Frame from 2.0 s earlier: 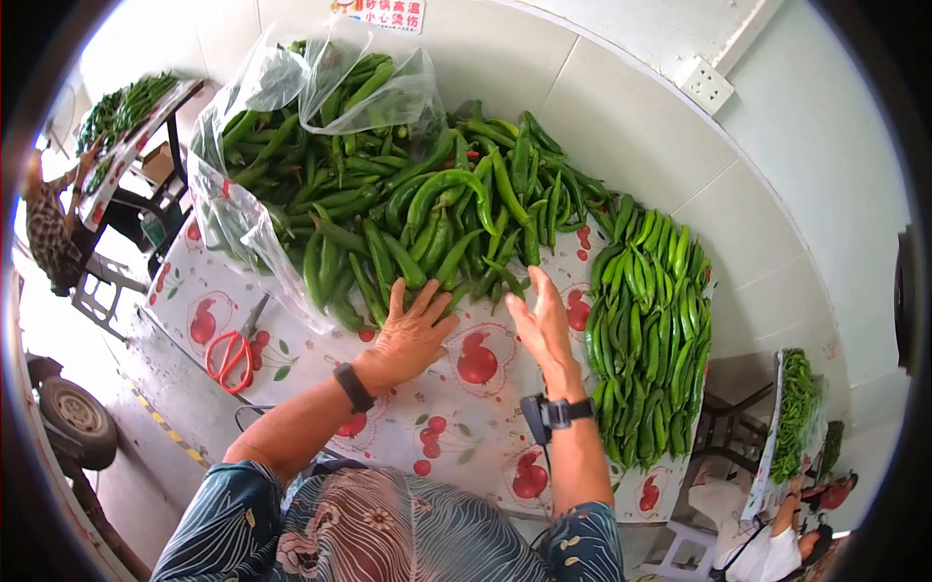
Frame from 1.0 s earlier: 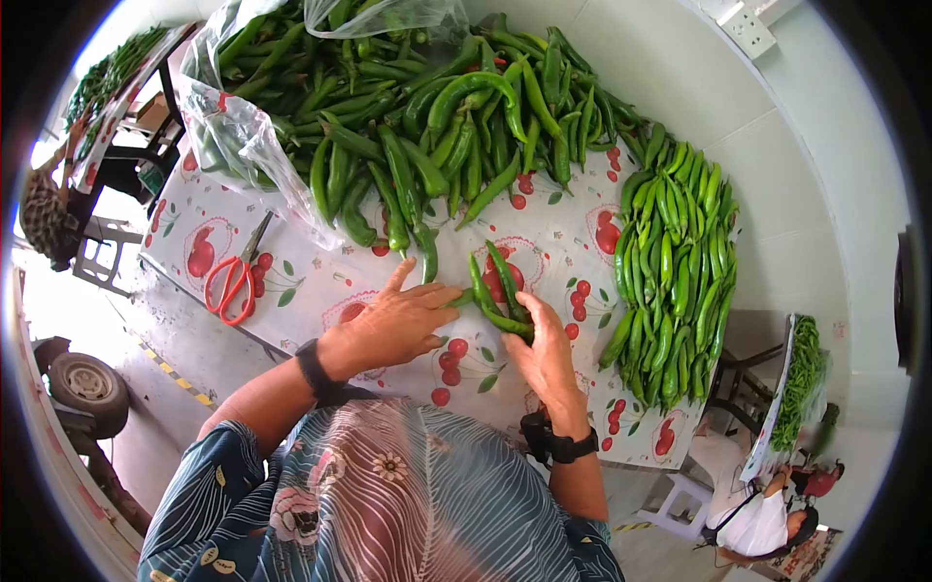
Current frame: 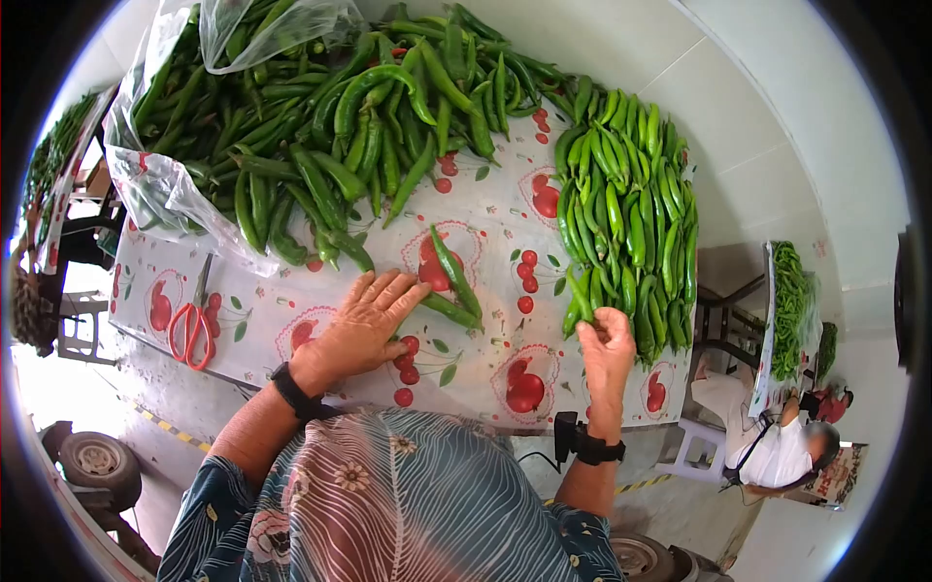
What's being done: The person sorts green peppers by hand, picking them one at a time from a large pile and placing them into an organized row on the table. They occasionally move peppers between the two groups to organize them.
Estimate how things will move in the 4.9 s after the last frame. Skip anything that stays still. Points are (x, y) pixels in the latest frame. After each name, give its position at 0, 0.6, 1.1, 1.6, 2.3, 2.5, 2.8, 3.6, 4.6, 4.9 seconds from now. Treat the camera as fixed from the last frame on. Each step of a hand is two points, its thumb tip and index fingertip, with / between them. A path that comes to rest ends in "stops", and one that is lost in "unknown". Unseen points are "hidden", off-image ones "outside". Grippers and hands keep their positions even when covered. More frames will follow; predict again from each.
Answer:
straight green pepper: (453, 271) (453, 271) (447, 277) (640, 259) (630, 217) stops
light green pepper: (449, 308) (449, 308) (449, 308) (449, 308) (449, 308) (449, 308) (449, 308) (588, 286) (580, 300) (580, 300)
glossy green pepper: hidden hidden hidden hidden hidden hidden hidden hidden (447, 313) (504, 297)
left hand: (405, 349)/(425, 284) (407, 348)/(426, 283) (404, 360)/(431, 303) (407, 358)/(432, 300) (405, 352)/(431, 301) (401, 347)/(433, 304) (405, 331)/(433, 305) (371, 321)/(395, 303) (413, 325)/(432, 301) (411, 320)/(432, 295)
right hand: (582, 326)/(593, 314) (555, 309)/(568, 300) (474, 311)/(481, 297) (637, 306)/(647, 304) (625, 252)/(640, 247) (628, 263)/(640, 256) (539, 302)/(546, 283) (584, 302)/(584, 283) (465, 329)/(471, 295) (517, 305)/(527, 285)

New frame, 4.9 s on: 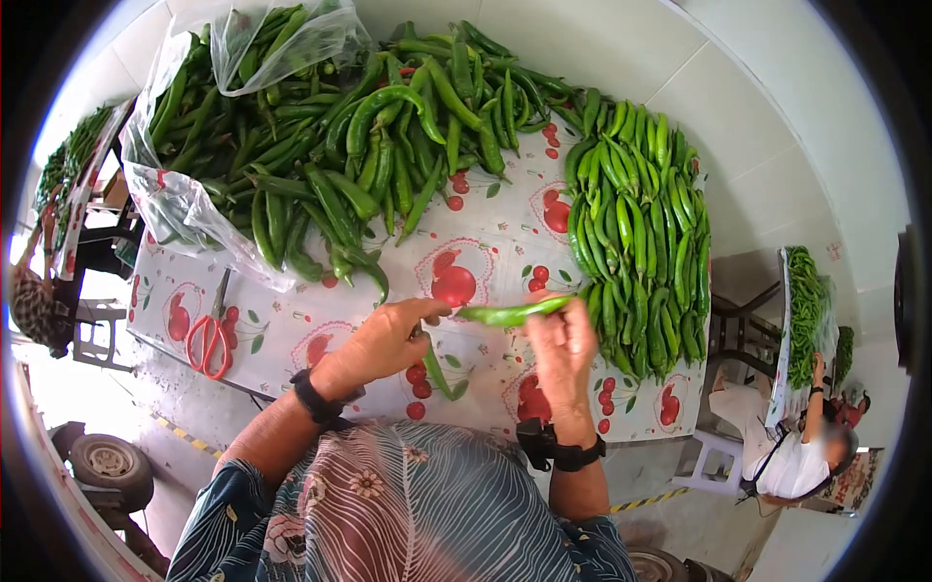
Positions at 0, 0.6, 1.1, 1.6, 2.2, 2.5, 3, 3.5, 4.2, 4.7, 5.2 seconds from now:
glossy green pepper: (513, 313) (643, 290) (618, 237) (624, 229) hidden hidden hidden hidden hidden hidden hidden
tapered green pepper: (435, 370) (432, 362) (429, 363) (431, 361) (439, 340) (450, 313) (632, 217) (618, 204) (619, 212) stops
slender green pepper: (421, 201) (421, 201) (421, 201) (421, 201) (421, 201) (421, 201) (421, 201) (421, 201) (421, 201) (427, 192) (446, 250)
left hand: (423, 335)/(443, 311) (412, 334)/(419, 323) (411, 333)/(418, 324) (412, 331)/(419, 324) (412, 312)/(418, 305) (423, 292)/(428, 284) (397, 301)/(404, 287) (384, 293)/(390, 274) (415, 256)/(424, 225) (415, 251)/(422, 226) (456, 320)/(473, 296)
right hand: (526, 321)/(535, 300) (654, 262)/(666, 249) (616, 256)/(626, 231) (621, 235)/(626, 217) (556, 279)/(561, 260) (475, 331)/(471, 310) (639, 237)/(646, 227) (630, 227)/(639, 215) (496, 256)/(495, 238) (475, 270)/(473, 253) (473, 270)/(458, 273)

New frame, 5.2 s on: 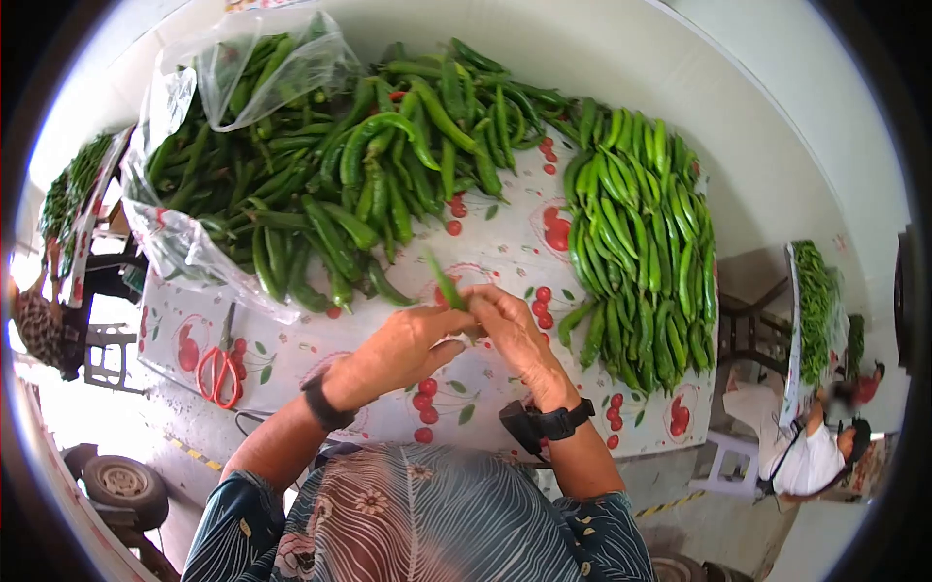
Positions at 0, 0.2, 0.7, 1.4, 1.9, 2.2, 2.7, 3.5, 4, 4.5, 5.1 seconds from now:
slender green pepper: (444, 281) (452, 309) (614, 324) (599, 319) (595, 335) (595, 335) hidden hidden hidden hidden hidden
short dark green pepper: (386, 285) (386, 285) (394, 300) (402, 312) (449, 346) (497, 352) (601, 324) hidden hidden hidden hidden
bright green pepper: hidden hidden hidden hidden hidden hidden hidden hidden hidden (486, 315) (596, 311)
left hand: (457, 350)/(473, 325) (470, 365)/(475, 352) (395, 336)/(409, 301) (385, 316)/(401, 295) (435, 305)/(452, 299) (462, 319)/(475, 317) (377, 327)/(387, 296) (360, 318)/(364, 274) (371, 341)/(388, 326) (473, 426)/(519, 394) (389, 350)/(406, 321)
right hand: (472, 299)/(458, 301) (482, 322)/(470, 310) (617, 354)/(626, 337) (580, 349)/(590, 330) (493, 368)/(496, 336) (488, 377)/(495, 346) (603, 352)/(614, 338) (562, 357)/(564, 343) (519, 369)/(520, 353) (498, 360)/(473, 353) (591, 339)/(609, 327)

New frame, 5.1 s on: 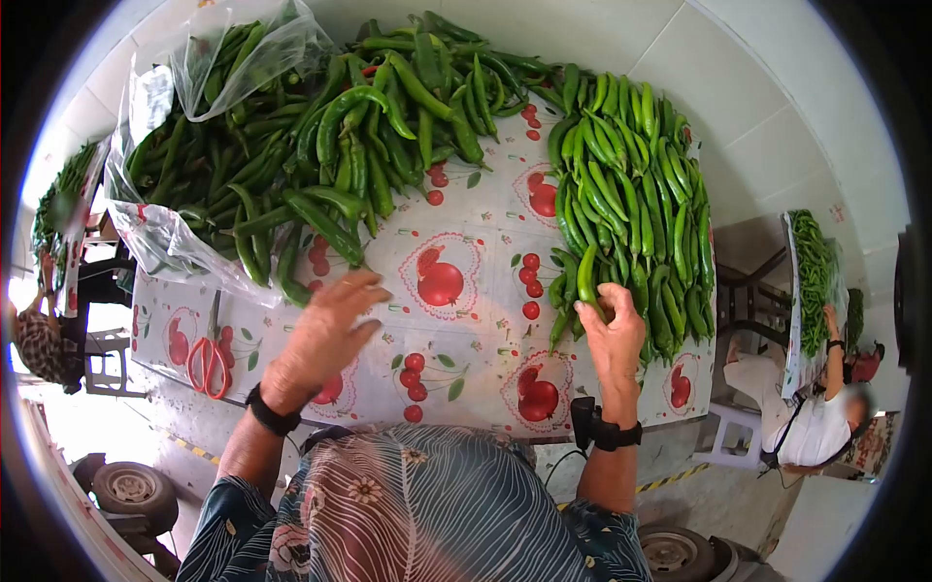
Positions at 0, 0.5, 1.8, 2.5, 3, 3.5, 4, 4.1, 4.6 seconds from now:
thick curved green pepper: (287, 268) hidden (422, 327) (611, 279) stops
large thick green pepper: (325, 226) (325, 226) (325, 226) (354, 244) (364, 256) (450, 295) (655, 173) (670, 165) (583, 122)
left hand: (370, 325)/(385, 294) (317, 303)/(317, 272) (409, 325)/(425, 300) (342, 269)/(353, 234) (350, 274)/(358, 240) (448, 311)/(463, 284) (404, 279)/(410, 239) (377, 247)/(379, 208) (350, 246)/(363, 207)
right hand: (583, 306)/(601, 293) (604, 301)/(613, 293) (447, 349)/(444, 311) (618, 331)/(636, 303) (625, 325)/(643, 300) (466, 360)/(478, 308) (660, 246)/(673, 205) (676, 225)/(684, 185) (592, 177)/(587, 130)

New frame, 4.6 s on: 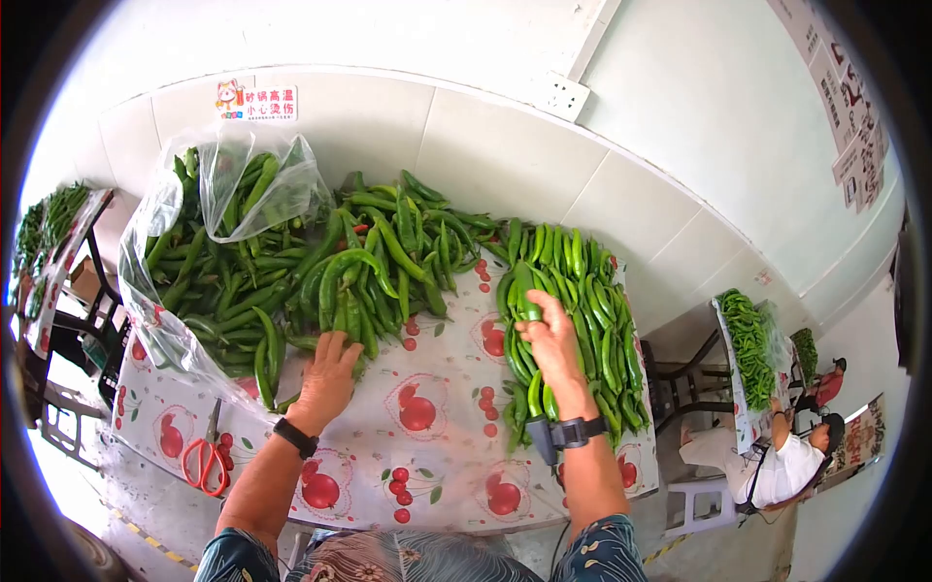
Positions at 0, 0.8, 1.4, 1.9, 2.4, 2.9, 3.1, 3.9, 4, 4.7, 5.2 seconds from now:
large thick green pepper: (526, 291) (490, 270) hidden hidden hidden hidden hidden hidden hidden hidden hidden
handful of green peppers: hidden hidden hidden (467, 217) (461, 219) (466, 213) (466, 213) (397, 204) (380, 207) (364, 208) (368, 211)
left hand: (344, 380)/(357, 349) (345, 391)/(359, 356) (312, 457)/(312, 416) (313, 475)/(317, 434) (317, 478)/(319, 436) stops
right hand: (532, 327)/(528, 292) (477, 297)/(476, 285) (485, 225)/(499, 224) (472, 220)/(490, 210) (465, 231)/(478, 214) (458, 221)/(471, 216) (454, 223)/(466, 218) (412, 204)/(417, 182) (404, 204)/(402, 184) (349, 227)/(338, 207) (449, 240)/(461, 226)

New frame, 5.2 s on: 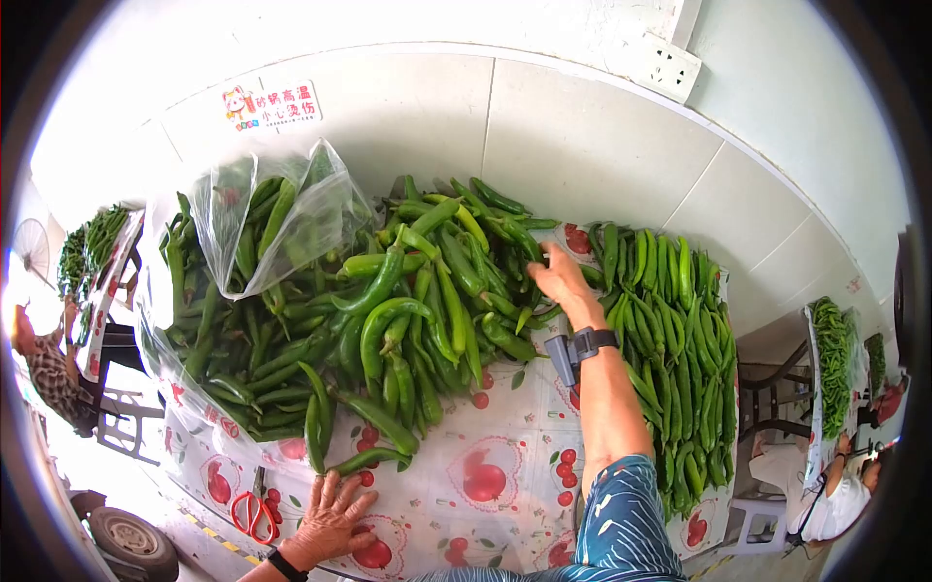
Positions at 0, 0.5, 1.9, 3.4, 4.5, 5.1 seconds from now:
shiny green pepper: hidden (561, 230) (603, 232) (607, 243) stops
long dark green pepper: (578, 306) (578, 306) (578, 306) (576, 250) (570, 254) (574, 245)
right hand: (531, 262)/(545, 241) (564, 251)/(580, 244) (582, 246)/(587, 244) (591, 279)/(598, 271) (573, 275)/(577, 268) (573, 291)/(562, 279)

